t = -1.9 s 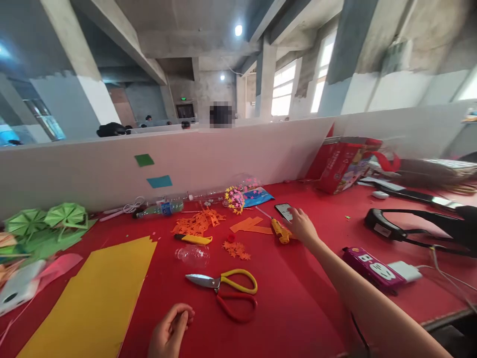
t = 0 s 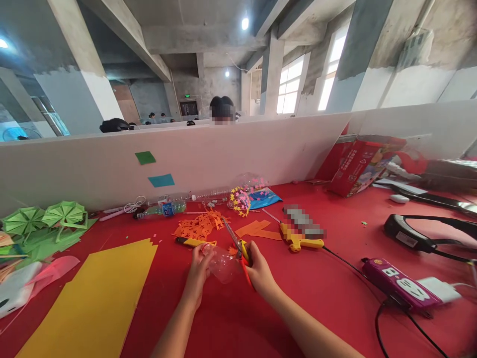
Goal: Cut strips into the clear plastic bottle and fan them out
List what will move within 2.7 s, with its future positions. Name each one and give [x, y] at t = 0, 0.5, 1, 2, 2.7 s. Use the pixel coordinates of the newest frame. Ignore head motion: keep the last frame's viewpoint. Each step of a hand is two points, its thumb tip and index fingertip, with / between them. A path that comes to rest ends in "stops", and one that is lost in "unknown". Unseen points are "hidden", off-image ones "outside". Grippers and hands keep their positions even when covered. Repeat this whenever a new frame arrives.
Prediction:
clear plastic bottle top section: [220, 264] hidden hidden [189, 252] [171, 262]
scissors with red and yellow handles: [242, 254] [229, 266] [235, 259] [234, 278] [225, 308]
right hand: [235, 260]/[247, 259] [233, 277]/[240, 267] [234, 270]/[244, 261] [228, 288]/[244, 298] [218, 322]/[240, 320]

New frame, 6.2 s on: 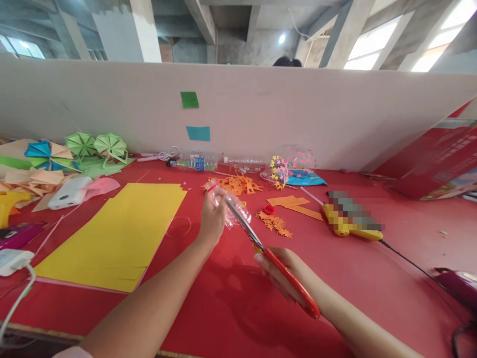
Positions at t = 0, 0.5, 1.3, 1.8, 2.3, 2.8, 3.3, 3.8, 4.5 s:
clear plastic bottle top section: [230, 205] [234, 207] [234, 207] [233, 207] [231, 204] [227, 202] [254, 222] [254, 223] [216, 198]
scissors with red and yellow handles: [265, 252] [265, 249] [265, 247] [266, 247] [266, 247] [273, 231] [279, 229] [279, 227] [271, 241]
left hand: [227, 194]/[224, 195] [235, 197]/[228, 192] [237, 199]/[229, 196] [236, 199]/[229, 193] [238, 198]/[230, 194] [229, 198]/[221, 192] [260, 223]/[255, 213] [248, 215]/[257, 210] [221, 189]/[219, 189]
right hand: [247, 254]/[269, 273] [251, 252]/[267, 272] [250, 250]/[266, 271] [250, 251]/[271, 273] [251, 249]/[273, 272] [263, 232]/[271, 257] [274, 239]/[283, 242] [272, 240]/[283, 243] [259, 250]/[277, 265]

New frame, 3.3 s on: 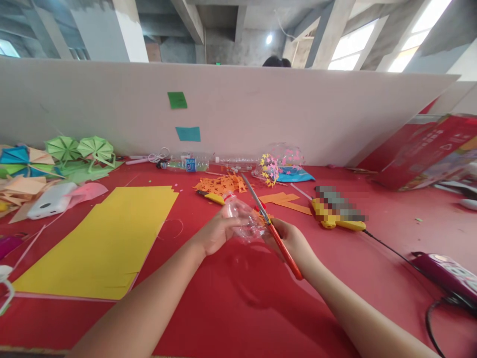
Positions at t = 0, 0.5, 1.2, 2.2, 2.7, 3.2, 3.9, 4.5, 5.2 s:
clear plastic bottle top section: [245, 220] [246, 221] [207, 198] [215, 200] [214, 200] [217, 201] [222, 203] [221, 202] [226, 205]
scissors with red and yellow handles: [270, 226] [270, 224] [262, 238] [261, 240] stops
left hand: [251, 221]/[247, 211] [240, 213]/[248, 208] [212, 189]/[210, 190] [217, 189]/[214, 193] [217, 189]/[210, 192] unknown
right hand: [265, 235]/[274, 238] [263, 236]/[274, 239] [250, 247]/[268, 261] [248, 247]/[265, 263] [247, 247]/[266, 262] [246, 252]/[265, 264] [246, 250]/[265, 265] [245, 248]/[265, 265] [244, 247]/[268, 262]

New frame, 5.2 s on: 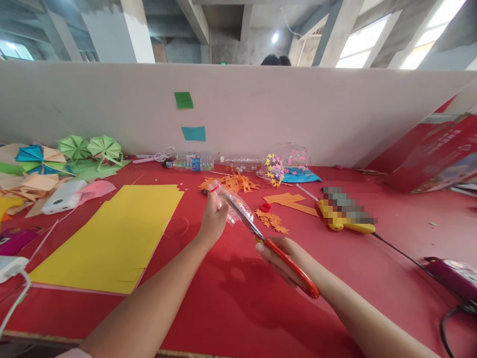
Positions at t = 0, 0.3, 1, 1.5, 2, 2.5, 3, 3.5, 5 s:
clear plastic bottle top section: [231, 204] [232, 205] [230, 203] [230, 203] [210, 194] [214, 198] [219, 199] stops
left hand: [231, 197]/[224, 192] [234, 197]/[227, 194] [233, 199]/[224, 198] [233, 197]/[225, 194] [214, 189]/[210, 188] [218, 189]/[214, 191] [221, 190]/[218, 192] stops

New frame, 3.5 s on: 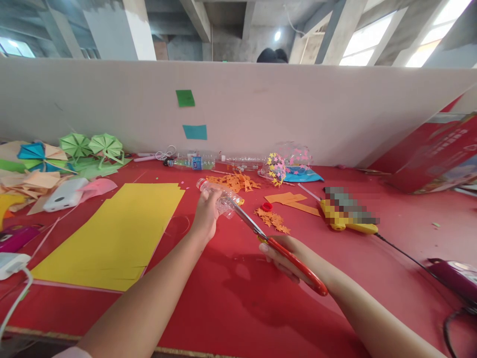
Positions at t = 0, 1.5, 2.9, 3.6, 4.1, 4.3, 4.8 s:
clear plastic bottle top section: [220, 198] [223, 199] [232, 202] [236, 205] [225, 202] [224, 199] [254, 220]
scissors with red and yellow handles: [268, 240] [266, 239] [266, 238] [268, 239] [266, 242] [272, 230] [280, 226]
left hand: [222, 189]/[218, 191] [222, 191]/[218, 189] [234, 199]/[228, 190] [238, 198]/[231, 192] [226, 192]/[221, 190] [227, 194]/[221, 192] [247, 208]/[258, 212]
right hand: [254, 245]/[274, 262] [253, 243]/[272, 262] [252, 243]/[271, 262] [250, 246]/[275, 260] [254, 251]/[270, 266] [258, 238]/[279, 247] [273, 232]/[284, 235]

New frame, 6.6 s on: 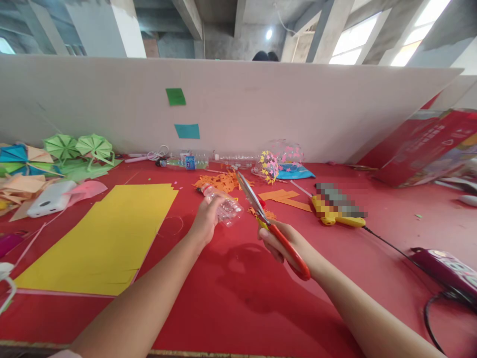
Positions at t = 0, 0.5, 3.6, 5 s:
clear plastic bottle top section: [223, 205] [205, 196] hidden [225, 202]
scissors with red and yellow handles: [268, 225] [260, 239] stops
left hand: [227, 196]/[224, 197] [208, 187]/[208, 189] unknown
right hand: [255, 232]/[271, 242] [248, 251]/[271, 255] [242, 246]/[264, 261] [242, 244]/[265, 260]

